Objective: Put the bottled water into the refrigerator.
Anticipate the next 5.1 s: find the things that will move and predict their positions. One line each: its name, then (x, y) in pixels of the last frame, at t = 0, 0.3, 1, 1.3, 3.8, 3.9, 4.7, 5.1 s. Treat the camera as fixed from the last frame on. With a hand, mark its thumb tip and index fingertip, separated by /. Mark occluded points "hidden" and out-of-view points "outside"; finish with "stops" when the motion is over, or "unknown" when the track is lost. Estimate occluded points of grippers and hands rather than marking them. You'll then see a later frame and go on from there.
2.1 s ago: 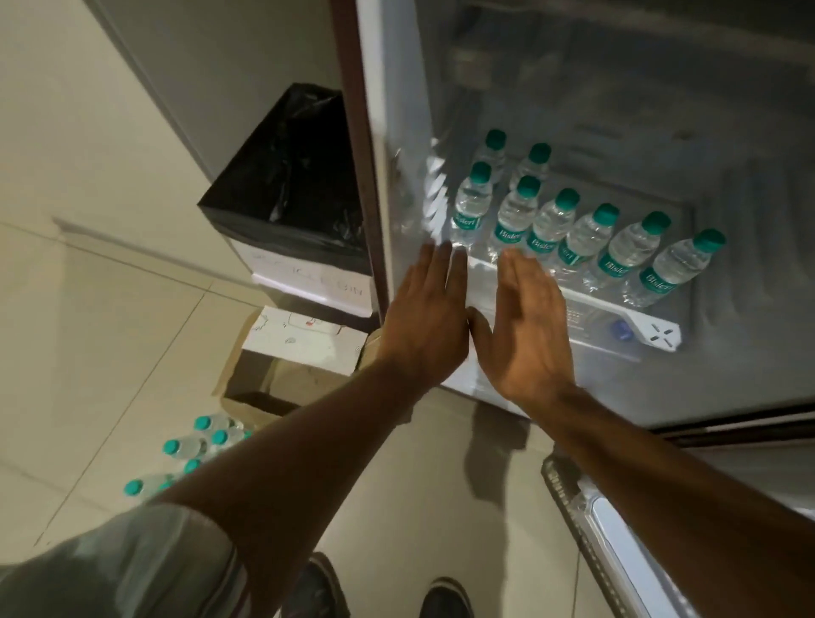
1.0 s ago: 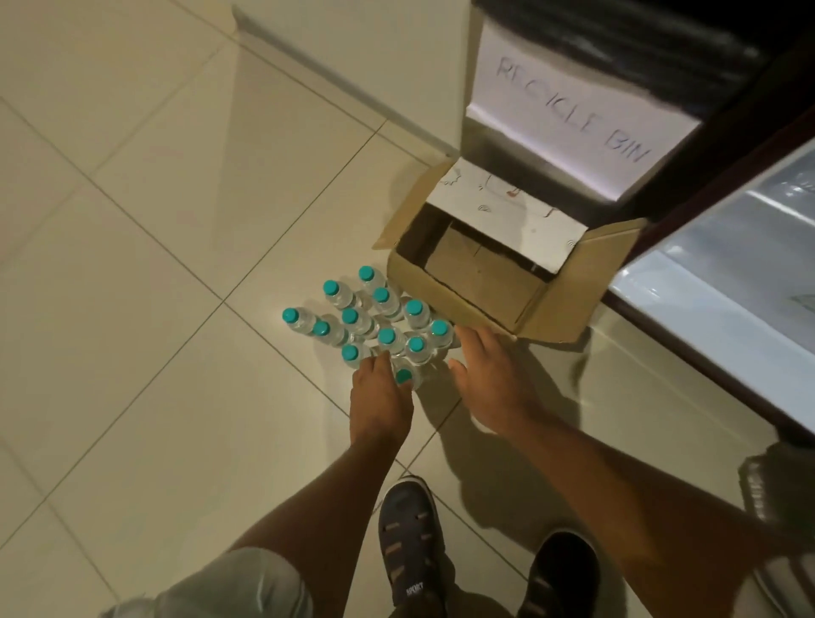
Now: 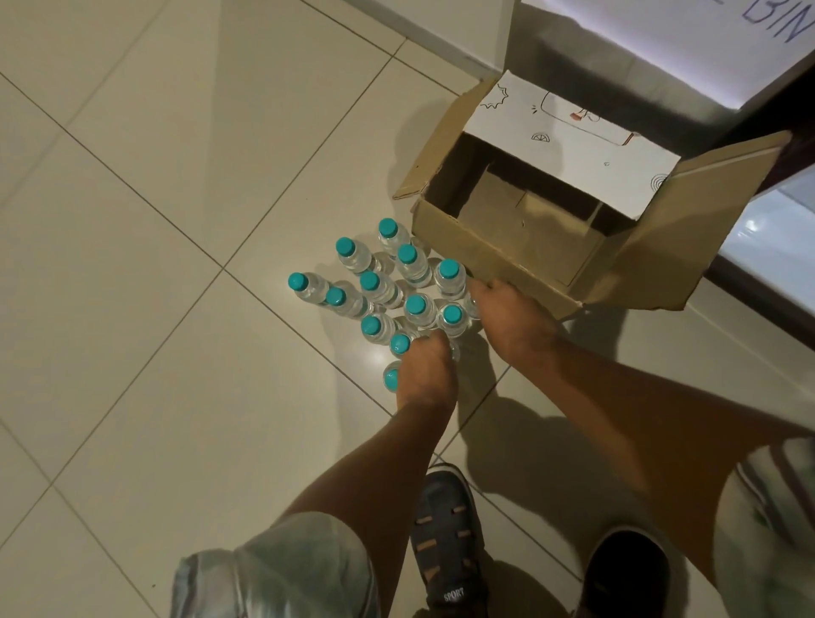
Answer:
small water bottle with teal cap: (446, 349) (454, 362) (582, 368) (762, 338) hidden hidden hidden hidden
small water bottle with teal cap: (472, 306) (504, 328) (676, 366) outside hidden hidden hidden hidden
left hand: (449, 358)/(448, 348) (456, 368)/(445, 352) (601, 382)/(576, 363) outside/(762, 334) unknown
right hand: (489, 322)/(478, 285) (530, 340)/(528, 313) (711, 404)/(744, 369) outside unknown

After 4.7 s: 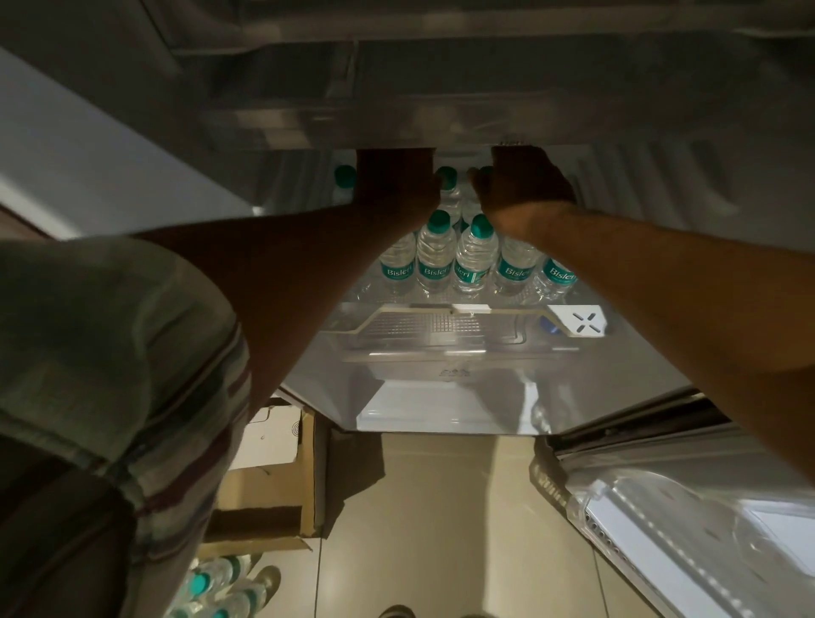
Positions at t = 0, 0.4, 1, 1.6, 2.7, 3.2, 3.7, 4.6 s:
small water bottle with teal cap: outside outside outside outside outside outside outside (441, 402)
small water bottle with teal cap: outside outside outside outside outside outside (319, 601) (586, 387)
right hand: (469, 173)/(489, 169) (464, 235)/(491, 177) (371, 449)/(394, 377) outside/(265, 571) outside outside (326, 614)/(334, 576) (611, 403)/(637, 370)

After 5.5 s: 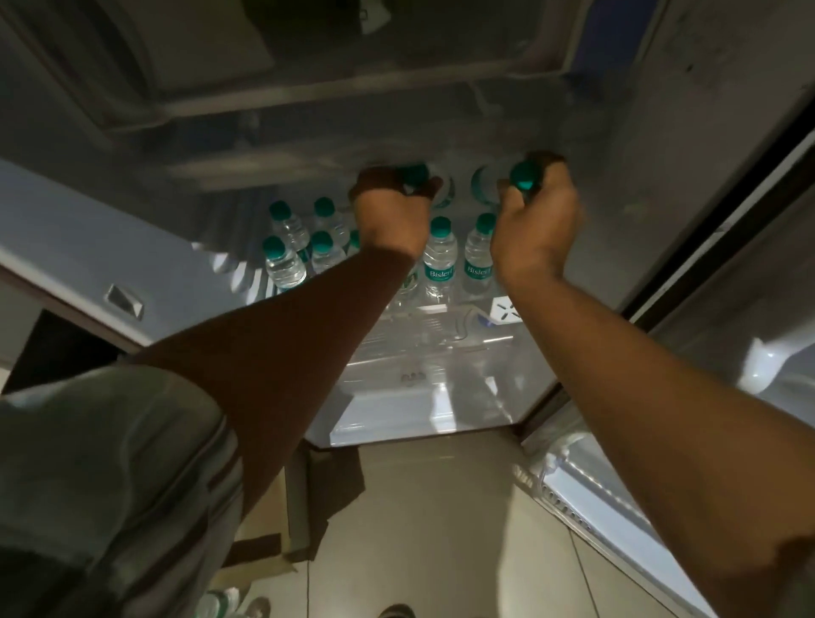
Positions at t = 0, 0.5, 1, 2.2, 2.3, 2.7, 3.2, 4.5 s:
small water bottle with teal cap: (433, 186) (442, 200) (448, 210) (437, 212) (437, 212) (437, 212) hidden hidden
small water bottle with teal cap: (499, 183) (482, 188) (473, 211) (469, 216) (469, 216) (469, 216) hidden hidden
right hand: (515, 183)/(531, 164) (483, 185)/(498, 169) (476, 195)/(491, 182) (386, 327)/(402, 264) (371, 363)/(389, 300) (295, 522)/(308, 454) outside outside

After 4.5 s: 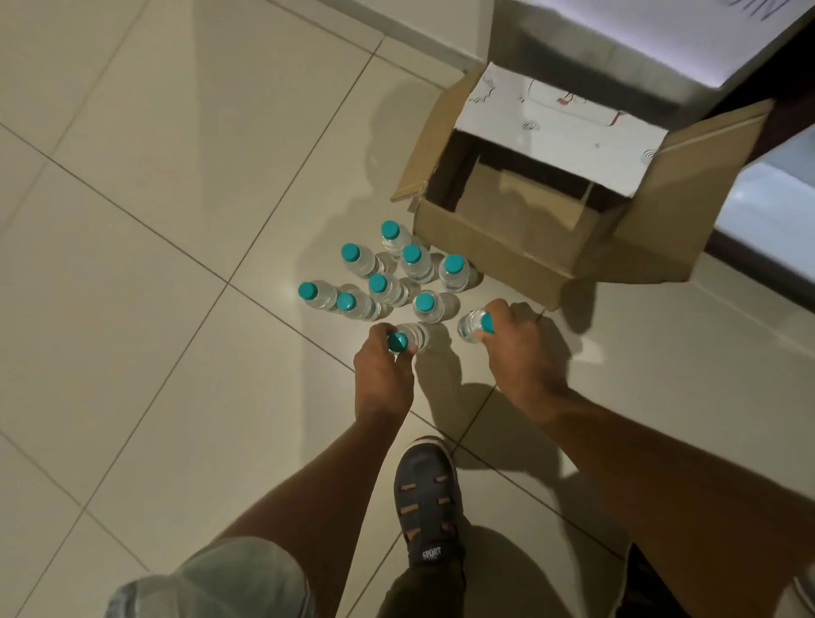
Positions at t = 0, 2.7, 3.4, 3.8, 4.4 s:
small water bottle with teal cap: (409, 339) hidden outside outside hidden
small water bottle with teal cap: (476, 326) hidden outside hidden hidden

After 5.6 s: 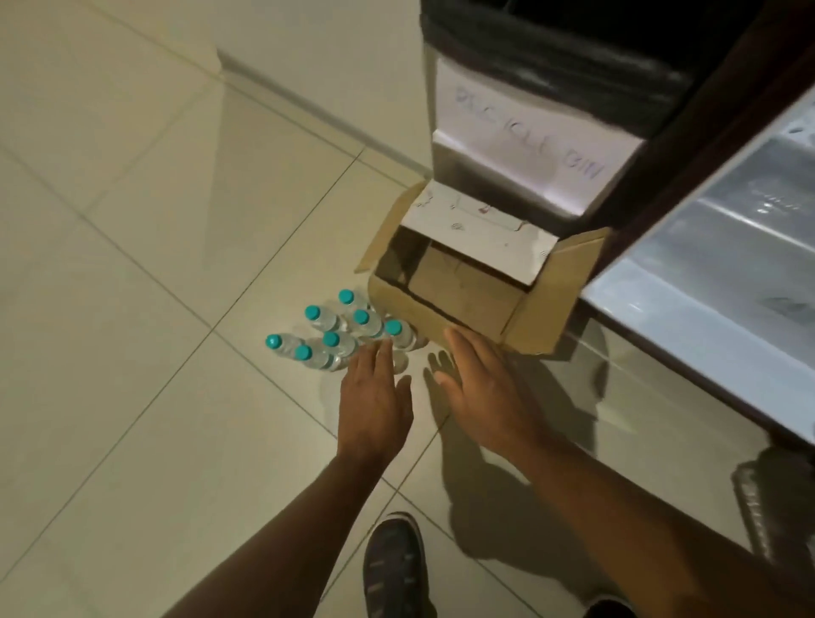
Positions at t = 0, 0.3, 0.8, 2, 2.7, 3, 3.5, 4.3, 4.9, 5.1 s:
small water bottle with teal cap: hidden (366, 362) (373, 362) (715, 346) outside outside hidden outside outside outside
small water bottle with teal cap: (402, 334) (402, 334) (401, 335) (770, 349) outside outside outside outside outside outside
left hand: (409, 376)/(388, 340) (373, 369)/(353, 346) (382, 365)/(372, 349) (729, 335)/(710, 307) outside outside unknown
right hand: (434, 375)/(446, 329) (382, 352)/(393, 319) (393, 337)/(396, 327) outside outside outside unknown

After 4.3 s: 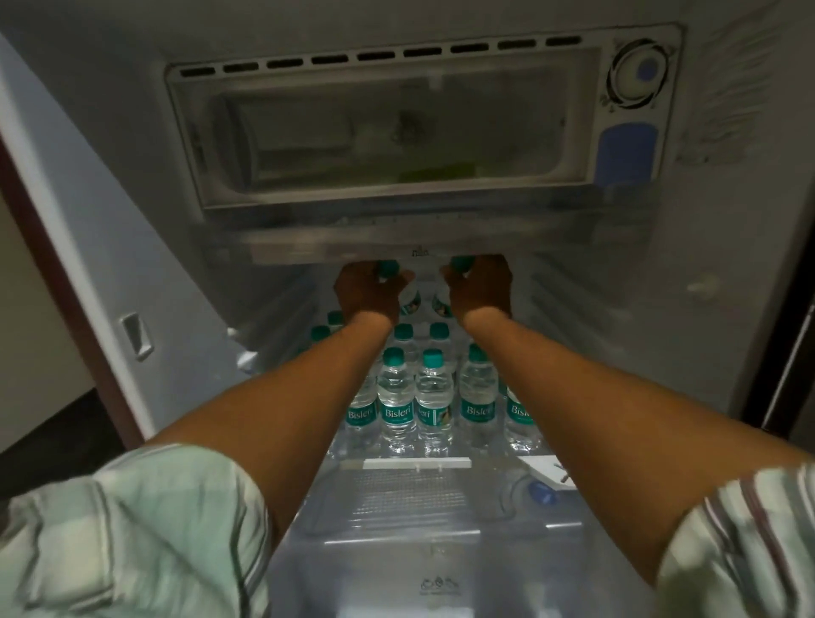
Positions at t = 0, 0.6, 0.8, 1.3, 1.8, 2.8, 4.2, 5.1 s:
small water bottle with teal cap: (402, 291) (422, 319) (421, 328) (420, 332) (413, 320) hidden hidden hidden
small water bottle with teal cap: (450, 289) (456, 320) (454, 325) (455, 332) hidden hidden hidden hidden
left hand: (412, 273)/(391, 271) (432, 301)/(408, 301) (430, 309)/(401, 292) (426, 314)/(413, 301) (377, 354)/(363, 337) outside outside outside
right hand: (451, 263)/(464, 264) (443, 305)/(459, 289) (445, 317)/(457, 298) (440, 317)/(453, 302) (392, 340)/(423, 339) outside outside outside

